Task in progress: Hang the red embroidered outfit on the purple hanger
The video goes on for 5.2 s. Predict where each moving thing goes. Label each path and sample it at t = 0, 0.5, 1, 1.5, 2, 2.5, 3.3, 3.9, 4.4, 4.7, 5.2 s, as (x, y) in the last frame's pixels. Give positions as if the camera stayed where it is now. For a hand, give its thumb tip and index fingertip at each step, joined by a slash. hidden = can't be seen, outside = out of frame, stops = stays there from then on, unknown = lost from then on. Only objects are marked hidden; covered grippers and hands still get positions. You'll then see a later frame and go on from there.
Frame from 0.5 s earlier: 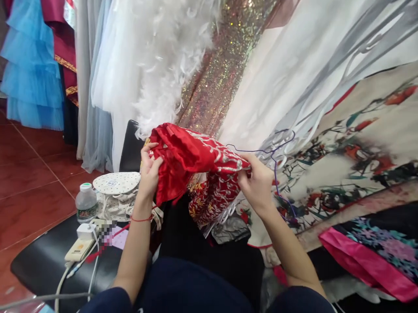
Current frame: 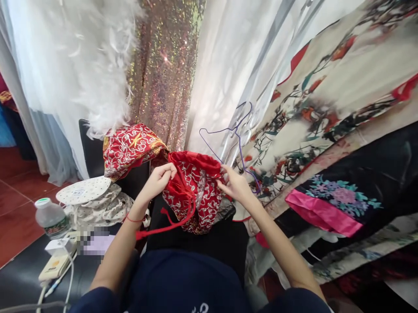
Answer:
red embroidered skirt: (195, 191) (204, 187) (214, 195) (221, 195) (224, 195) (225, 193) (220, 195) (214, 195) (214, 195) (216, 195) (217, 197)
purple wire hanger: (231, 143) (231, 143) (233, 140) (230, 141) (230, 141) (231, 140) (227, 139) stops
left hand: (170, 173)/(169, 179) (191, 153)/(194, 158) (220, 159)/(220, 156) (218, 165)/(211, 166) (219, 165)/(213, 167) (222, 168)/(216, 171) (209, 181)/(200, 169) (188, 179)/(181, 180) (199, 182)/(201, 169) (203, 177)/(199, 178) (204, 182)/(198, 177)
right hand: (219, 179)/(219, 165) (224, 197)/(221, 196) (235, 203)/(237, 205) (259, 188)/(259, 191) (273, 183)/(267, 187) (262, 159)/(260, 163) (240, 161)/(240, 148) (237, 159)/(236, 159) stops

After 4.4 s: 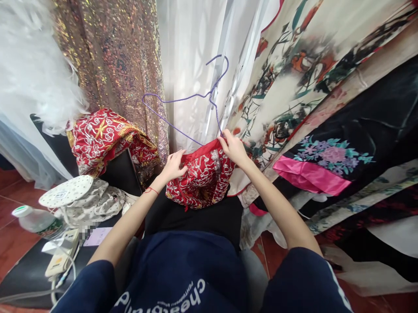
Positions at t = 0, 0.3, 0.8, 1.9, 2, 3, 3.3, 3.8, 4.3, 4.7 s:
red embroidered skirt: (201, 177) (202, 177) (203, 179) (200, 168) (200, 167) (198, 166) (195, 164) (203, 168) stops
purple wire hanger: (201, 113) (203, 115) (204, 117) (209, 113) (209, 112) (207, 112) (201, 111) (216, 113) (217, 108) (217, 108)
left hand: (185, 166)/(185, 153) (187, 161)/(183, 163) (187, 167)/(181, 162) (157, 119)/(155, 124) (154, 118)/(153, 123) (146, 114)/(150, 116) (146, 98)/(150, 98) (181, 131)/(180, 125) (180, 121)/(182, 118) (177, 124)/(176, 121)
right hand: (218, 138)/(218, 137) (221, 139)/(221, 138) (221, 139)/(220, 138) (234, 137)/(235, 137) (234, 137)/(235, 137) (231, 136)/(232, 138) (230, 135)/(232, 137) (242, 131)/(245, 132) (222, 148)/(221, 138) (207, 148)/(204, 142)

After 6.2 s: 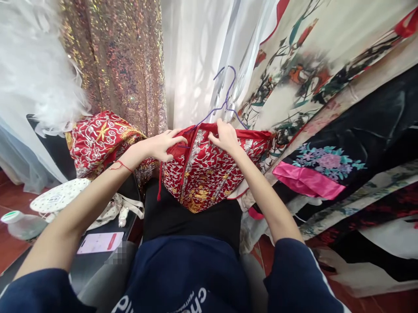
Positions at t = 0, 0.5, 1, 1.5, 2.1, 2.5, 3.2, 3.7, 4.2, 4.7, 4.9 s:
left hand: (172, 157)/(188, 145) (174, 140)/(179, 139) (178, 139)/(180, 138) (181, 136)/(182, 131) (188, 131)/(186, 134) (191, 126)/(190, 129) (190, 132)/(184, 134) (190, 133)/(183, 136) (190, 136)/(186, 137) stops
right hand: (211, 132)/(212, 128) (201, 126)/(200, 127) (195, 123)/(193, 128) (193, 124)/(192, 127) (184, 131)/(178, 128) (225, 134)/(225, 127) (219, 130)/(218, 135) (259, 130)/(265, 137) (203, 142)/(200, 132) (181, 154)/(175, 155) (175, 150)/(175, 153)

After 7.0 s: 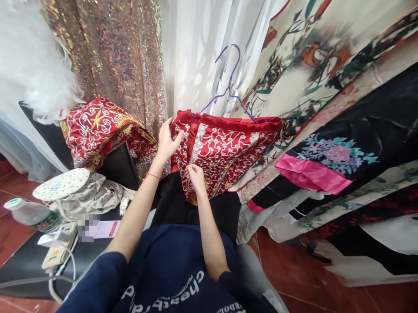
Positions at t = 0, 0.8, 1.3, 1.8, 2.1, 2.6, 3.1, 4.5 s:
red embroidered skirt: (219, 155) (217, 154) (218, 153) (219, 154) (214, 151) (216, 146) (211, 134) (209, 140)
left hand: (180, 134)/(174, 123) (184, 170)/(185, 163) (188, 169)/(187, 168) (190, 167)/(189, 167) (173, 137)/(171, 139) (176, 111)/(177, 121) (169, 102)/(168, 115) (168, 134)/(166, 135)
right hand: (187, 166)/(186, 171) (185, 158)/(183, 163) (187, 138)/(185, 143) (188, 130)/(186, 133) (232, 133)/(227, 136) (267, 127)/(265, 133) (250, 115)/(248, 121) (179, 136)/(180, 141)

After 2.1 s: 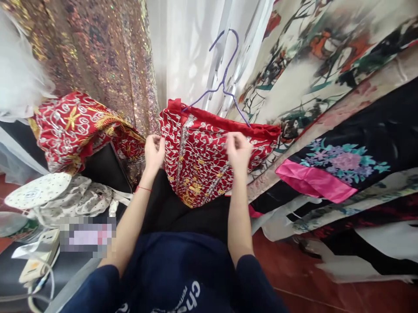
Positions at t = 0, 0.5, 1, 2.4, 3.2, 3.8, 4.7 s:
red embroidered skirt: (208, 155) (210, 149) (204, 136) (203, 142) (203, 144) (204, 145) (206, 146)
left hand: (163, 138)/(160, 140) (165, 109)/(168, 119) (156, 98)/(156, 113) (156, 134)/(155, 135) (162, 147)/(151, 140) (164, 151)/(166, 147) (163, 149)/(166, 150)
right hand: (228, 135)/(222, 139) (266, 129)/(263, 135) (248, 115)/(246, 121) (170, 137)/(171, 143) (170, 137)/(170, 146) (169, 131)/(168, 131) (171, 132)/(172, 130)

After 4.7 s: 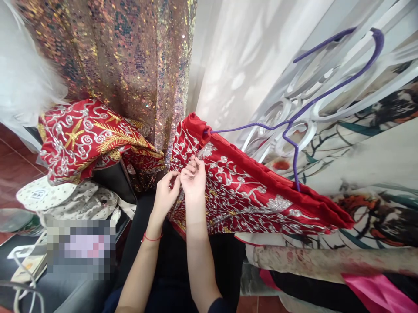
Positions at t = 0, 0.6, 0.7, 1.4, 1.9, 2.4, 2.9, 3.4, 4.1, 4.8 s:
red embroidered skirt: (236, 190) (238, 187) (238, 189) (237, 188) (236, 190) (237, 191) (235, 192) (238, 190) (247, 195) (232, 187)
left hand: (179, 178)/(182, 177) (188, 162)/(186, 160) (197, 160)/(193, 159) (195, 158)/(192, 166) (193, 165)/(191, 174) (203, 147)/(201, 159) (192, 126)/(191, 122) (180, 111)/(174, 123) (185, 121)/(182, 124) (180, 114)/(181, 118)
right hand: (194, 158)/(195, 157) (199, 168)/(196, 160) (204, 172)/(200, 165) (194, 171)/(193, 174) (185, 167)/(187, 173) (183, 173)/(182, 181) (317, 224)/(329, 218) (345, 203)/(331, 195) (404, 226)/(368, 223) (320, 196)/(319, 208)

